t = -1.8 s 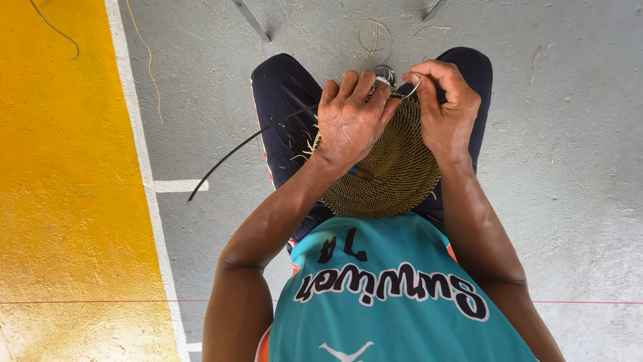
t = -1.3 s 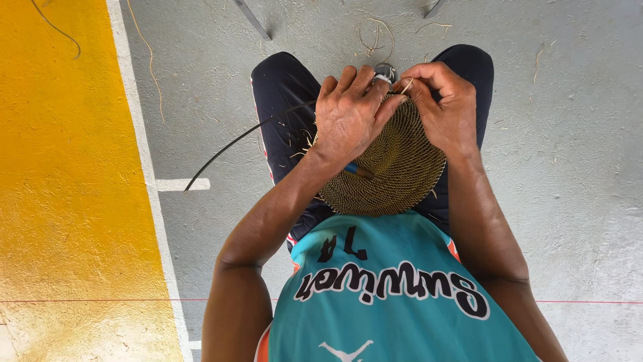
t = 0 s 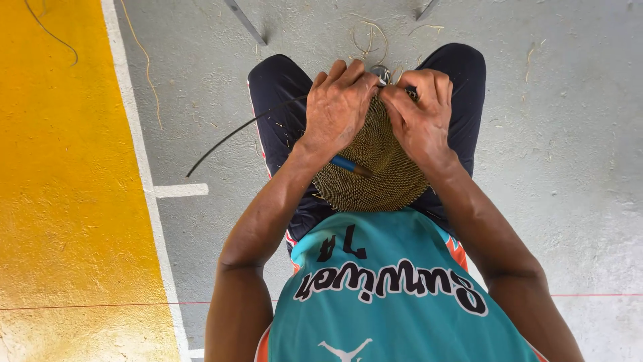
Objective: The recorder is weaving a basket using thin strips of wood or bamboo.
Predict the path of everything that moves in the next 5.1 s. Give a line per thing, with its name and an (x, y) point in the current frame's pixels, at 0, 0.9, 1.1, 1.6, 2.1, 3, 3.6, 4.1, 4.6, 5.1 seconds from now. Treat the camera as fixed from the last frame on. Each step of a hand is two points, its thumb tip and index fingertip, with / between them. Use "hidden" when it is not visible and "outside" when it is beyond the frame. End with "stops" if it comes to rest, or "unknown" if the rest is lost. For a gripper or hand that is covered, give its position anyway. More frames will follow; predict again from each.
short pale weaving strip: hidden (398, 72) (395, 69) (395, 83) (396, 81) hidden hidden (404, 84) (407, 94) hidden
left hand: (375, 89)/(371, 83) (387, 97)/(371, 87) (386, 95)/(370, 88) (369, 92)/(371, 79) (369, 93)/(368, 81) (365, 93)/(388, 62) (373, 85)/(365, 78) (388, 101)/(378, 87) (387, 105)/(377, 93) (377, 110)/(402, 84)
right hand: (383, 101)/(384, 92) (412, 42)/(415, 44) (404, 49)/(399, 46) (396, 71)/(398, 65) (395, 72)/(397, 67) (381, 97)/(379, 91) (396, 109)/(390, 110) (408, 68)/(414, 62) (403, 87)/(405, 78) (396, 97)/(396, 88)

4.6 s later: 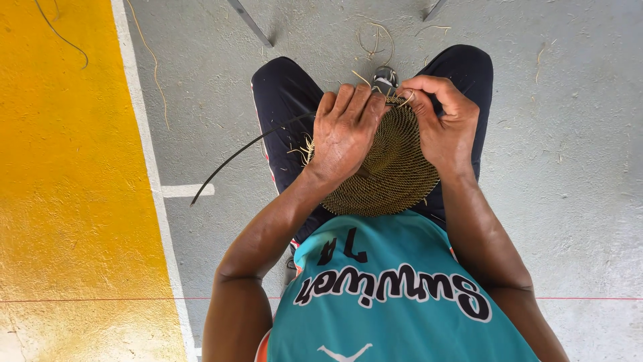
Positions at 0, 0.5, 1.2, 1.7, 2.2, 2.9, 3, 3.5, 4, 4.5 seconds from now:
short pale weaving strip: (408, 100) hidden hidden hidden (392, 113) (392, 113) (392, 113) (401, 94) (402, 96) (408, 101)
left hand: (388, 110)/(378, 98) (378, 114)/(404, 90) (374, 96)/(391, 67) (373, 99)/(374, 83) (382, 99)/(383, 82) (379, 108)/(370, 92) (383, 102)/(382, 88) (383, 107)/(387, 97) (379, 114)/(386, 96) (382, 114)/(386, 97)
right hand: (405, 92)/(406, 83) (398, 102)/(398, 93) (375, 140)/(379, 138) (390, 107)/(390, 111) (404, 98)/(413, 89) (404, 104)/(413, 98) (403, 102)/(410, 97) (409, 89)/(418, 87) (404, 90)/(404, 82) (406, 99)/(409, 93)

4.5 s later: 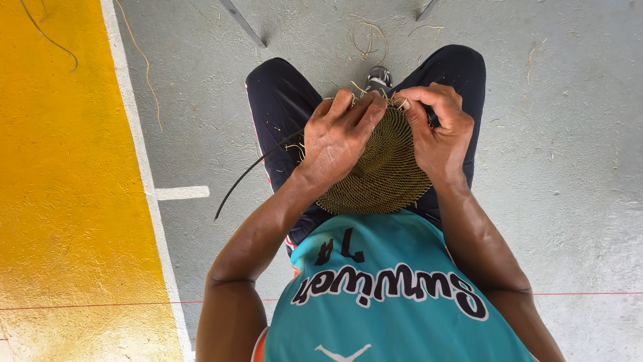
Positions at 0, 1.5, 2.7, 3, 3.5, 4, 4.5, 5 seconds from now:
blue-handled awl: (351, 169) (351, 169) (439, 66) (432, 64) (447, 49) (427, 62) (428, 59) (415, 65)
short pale weaving strip: (403, 104) (396, 89) hidden hidden hidden hidden hidden hidden
left hand: (376, 117)/(381, 100) (360, 98)/(368, 85) (373, 124)/(379, 105) (378, 125)/(381, 106) (376, 122)/(382, 104) (375, 123)/(383, 98) stops
right hand: (401, 101)/(404, 95) (451, 96)/(444, 95) (426, 76)/(431, 62) (418, 77)/(426, 67) (438, 58)/(441, 51) (415, 73)/(424, 66) (417, 67)/(423, 62) (400, 77)/(410, 71)

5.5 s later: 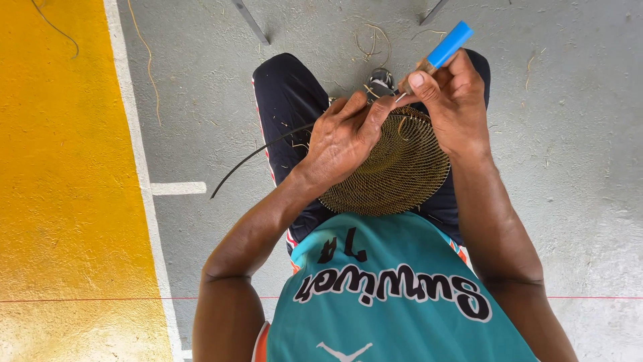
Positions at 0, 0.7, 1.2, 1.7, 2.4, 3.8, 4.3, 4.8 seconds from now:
round woven basket: (384, 160) (382, 159) (380, 153) (373, 153) (376, 157) (378, 156) (380, 156) (372, 153)
blue-handled awl: (432, 62) (447, 50) (379, 169) (371, 175) stops
left hand: (377, 122)/(389, 93) (376, 120)/(389, 100) (376, 109)/(388, 94) (380, 110)/(384, 98) (396, 113)/(380, 110) (384, 115)/(385, 102) (386, 117)/(389, 104) (381, 106)/(387, 90)
right hand: (416, 74)/(424, 69) (434, 58)/(437, 56) (377, 182)/(384, 166) (401, 110)/(406, 107) (398, 110)/(404, 90) (405, 103)/(403, 95) (409, 93)/(407, 94) (396, 105)/(402, 100)

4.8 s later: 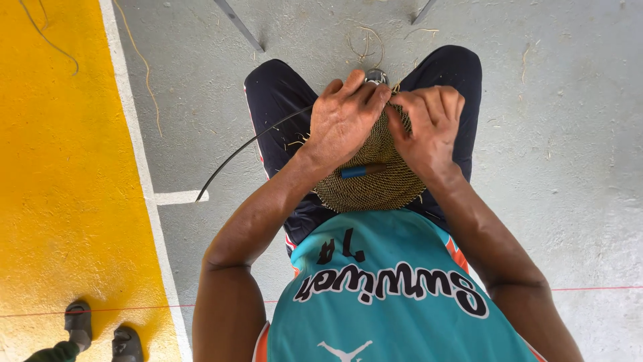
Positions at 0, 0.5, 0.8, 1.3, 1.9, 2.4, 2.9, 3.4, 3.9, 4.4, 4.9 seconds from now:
round woven basket: (369, 152) (370, 149) (369, 154) (374, 156) (371, 153) (379, 150) (378, 150) (377, 149) (375, 152) (381, 152) (382, 157)
blue-handled awl: (366, 171) (366, 171) (366, 171) (366, 171) (366, 171) (366, 171) (366, 171) (368, 169) (462, 71) (434, 53) (418, 52)
left hand: (376, 106)/(382, 90) (370, 99)/(374, 86) (372, 103)/(376, 88) (379, 104)/(382, 92) (364, 100)/(372, 74) (379, 92)/(374, 83) (378, 90)/(374, 82) (373, 89)/(369, 81) (366, 107)/(369, 92) (373, 117)/(379, 100) (379, 117)/(379, 107)
right hand: (391, 105)/(397, 99) (381, 133)/(389, 133) (384, 104)/(389, 105) (401, 85)/(399, 84) (383, 97)/(391, 90) (393, 82)/(396, 75) (398, 71)/(403, 71) (372, 174)/(370, 166) (455, 79)/(459, 65) (433, 54)/(440, 39) (408, 52)/(410, 38)

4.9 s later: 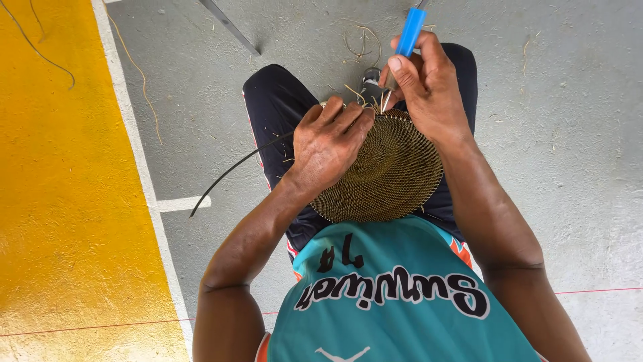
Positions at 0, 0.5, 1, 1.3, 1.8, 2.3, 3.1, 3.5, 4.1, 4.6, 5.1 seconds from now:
round woven basket: (375, 165) (373, 166) (375, 163) (372, 165) (368, 155) (368, 154) (372, 157) (369, 159) (365, 153) stops
blue-handled awl: (402, 58) (398, 58) (409, 55) (408, 63) (391, 160) (347, 185) stops
long pale bamboo strip: hidden hidden hidden hidden hidden hidden hidden hidden hidden (364, 95) (343, 98)
left hand: (369, 125)/(368, 115) (374, 123)/(371, 113) (371, 121)/(374, 108) (369, 120)/(373, 105) (358, 93)/(358, 84) (364, 98)/(366, 87) (356, 96)/(358, 86) (354, 99)/(360, 85) (359, 86)/(350, 74) (353, 62)/(346, 66) outside/(279, 16)
right hand: (393, 57)/(395, 42) (386, 57)/(383, 57) (396, 51)/(396, 47) (394, 60)/(396, 56) (385, 159)/(388, 141) (379, 95)/(386, 88) outside unknown

